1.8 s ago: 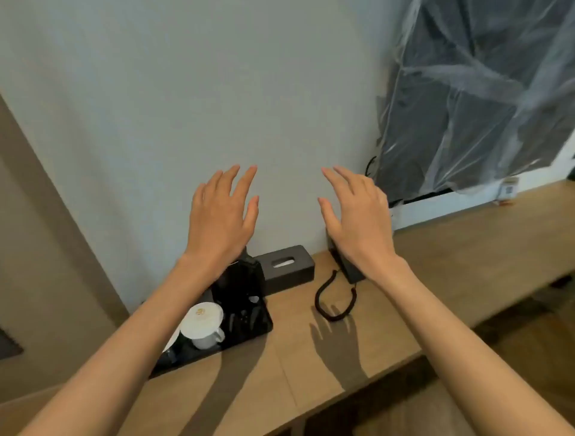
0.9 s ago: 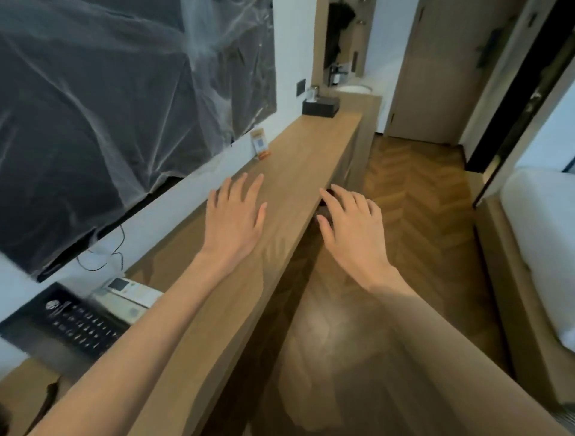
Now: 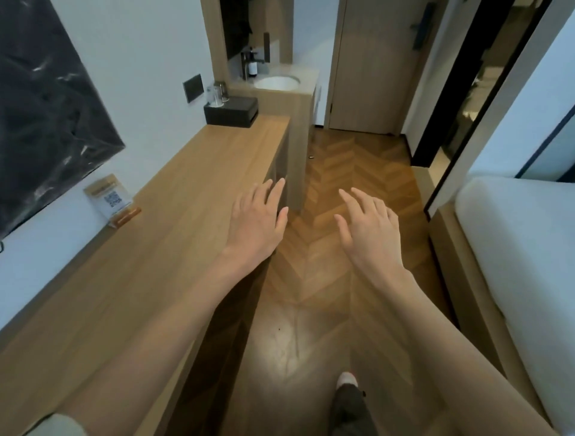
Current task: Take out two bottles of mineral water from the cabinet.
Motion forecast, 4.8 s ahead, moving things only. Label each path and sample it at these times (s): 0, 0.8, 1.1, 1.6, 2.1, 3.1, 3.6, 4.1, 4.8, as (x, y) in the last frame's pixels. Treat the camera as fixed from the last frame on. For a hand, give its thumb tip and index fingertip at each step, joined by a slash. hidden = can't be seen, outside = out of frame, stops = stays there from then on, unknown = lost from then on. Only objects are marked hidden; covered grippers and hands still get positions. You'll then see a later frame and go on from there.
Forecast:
clear water bottle with white cap: hidden hidden hidden hidden (292, 145) (262, 190) (264, 187) (285, 184) (339, 118)
clear water bottle with white cap: hidden hidden hidden (280, 164) (280, 164) (267, 182) (269, 179) (287, 174) (327, 110)
left hand: (286, 208)/(280, 178) (321, 120)/(314, 111) (306, 109)/(297, 102) (307, 124)/(296, 122) (301, 147)/(291, 148) (271, 189)/(260, 193) (274, 187)/(263, 190) (293, 185)/(284, 185) (346, 120)/(338, 119)
right hand: (338, 216)/(344, 193) (346, 115)/(343, 107) (325, 102)/(320, 96) (313, 117)/(304, 115) (306, 141)/(297, 142) (274, 186)/(266, 177) (275, 184)/(267, 174) (291, 179)/(281, 173) (338, 112)/(321, 106)

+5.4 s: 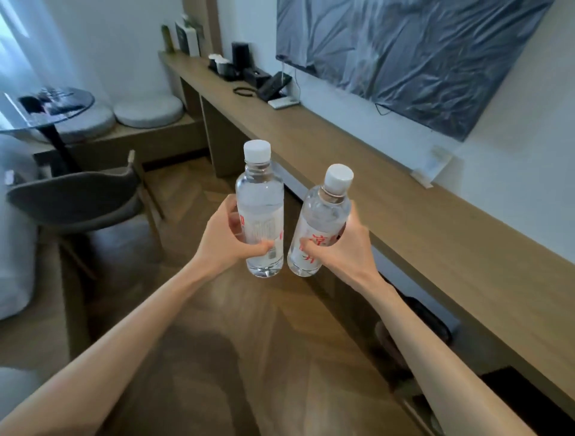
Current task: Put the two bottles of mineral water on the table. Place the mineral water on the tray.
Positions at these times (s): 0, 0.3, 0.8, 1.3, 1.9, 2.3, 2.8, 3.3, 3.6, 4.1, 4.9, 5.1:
clear water bottle with white cap: (261, 212) (202, 145) (181, 76) (160, 45) (171, 37) (174, 33) (186, 44) (197, 48) stops
clear water bottle with white cap: (319, 223) (251, 149) (210, 74) (183, 48) (188, 36) (188, 32) (195, 44) (202, 47) (202, 47) (195, 37) (197, 22) (203, 18)
left hand: (273, 240)/(255, 202) (211, 165)/(196, 137) (188, 88)/(176, 70) (164, 53)/(157, 40) (173, 43)/(168, 34) (176, 39)/(173, 31) (185, 47)/(185, 42) (196, 50)/(198, 47) (194, 46)/(197, 45) (189, 51)/(190, 50) (197, 30)/(202, 24) (204, 25)/(209, 19)
right hand: (297, 239)/(321, 199) (234, 161)/(255, 131) (201, 82)/(211, 67) (176, 52)/(187, 41) (182, 40)/(191, 32) (182, 36)/(191, 30) (190, 48)/(200, 45) (198, 49)/(207, 48) (197, 49)/(207, 49) (196, 34)/(201, 32) (197, 12)/(200, 11) (203, 8)/(206, 6)

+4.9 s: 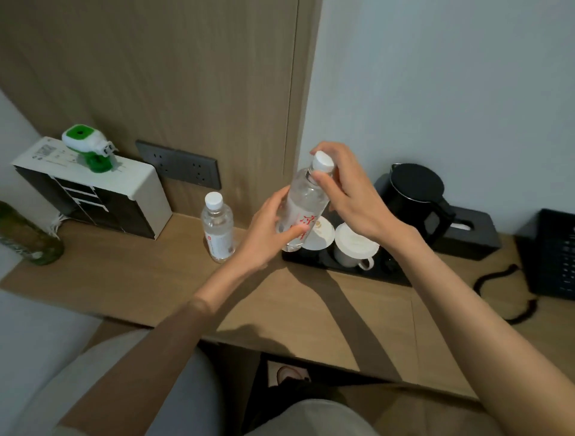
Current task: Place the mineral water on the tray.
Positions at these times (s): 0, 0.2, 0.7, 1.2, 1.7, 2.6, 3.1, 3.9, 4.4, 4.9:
clear water bottle with white cap: (217, 229) (217, 229) (217, 229) (217, 229) (217, 229) (216, 231) (219, 230) (334, 184) (367, 176) (357, 188)
clear water bottle with white cap: (305, 202) (335, 180) (336, 177) (320, 186) stops
left hand: (307, 225)/(296, 186) (340, 201)/(331, 163) (338, 184)/(331, 164) (326, 187)/(318, 176) (324, 185)/(316, 171) (219, 246)/(200, 228) (232, 240)/(216, 218) (354, 198)/(338, 167) (380, 187)/(367, 169) (362, 196)/(354, 182)
right hand: (316, 171)/(311, 154) (352, 147)/(348, 128) (347, 151)/(340, 140) (330, 162)/(321, 154) (332, 161)/(322, 145) (206, 205)/(203, 190) (206, 207)/(215, 197) (339, 136)/(347, 127) (377, 136)/(383, 132) (365, 153)/(369, 146)

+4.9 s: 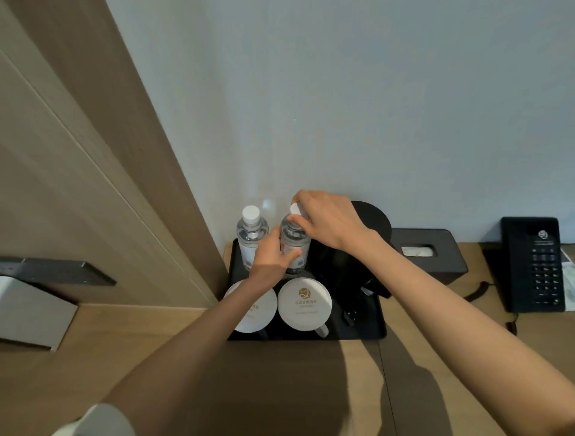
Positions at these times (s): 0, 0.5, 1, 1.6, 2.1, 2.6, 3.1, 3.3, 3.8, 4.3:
clear water bottle with white cap: (295, 241) (296, 241) (292, 249) stops
left hand: (301, 251)/(291, 231) (300, 250)/(292, 232) (264, 255)/(249, 251) (260, 247)/(242, 227) (257, 250)/(241, 227) (263, 227)/(247, 196) (258, 222)/(256, 203) (258, 227)/(248, 201) (257, 226)/(252, 208) (260, 231)/(254, 207)
right hand: (289, 209)/(295, 194) (288, 213)/(294, 199) (274, 216)/(269, 194) (256, 214)/(253, 210) (246, 221)/(257, 213) (285, 219)/(301, 200) (285, 226)/(290, 209) (283, 228)/(300, 209) (294, 224)/(300, 213) (288, 228)/(297, 209)

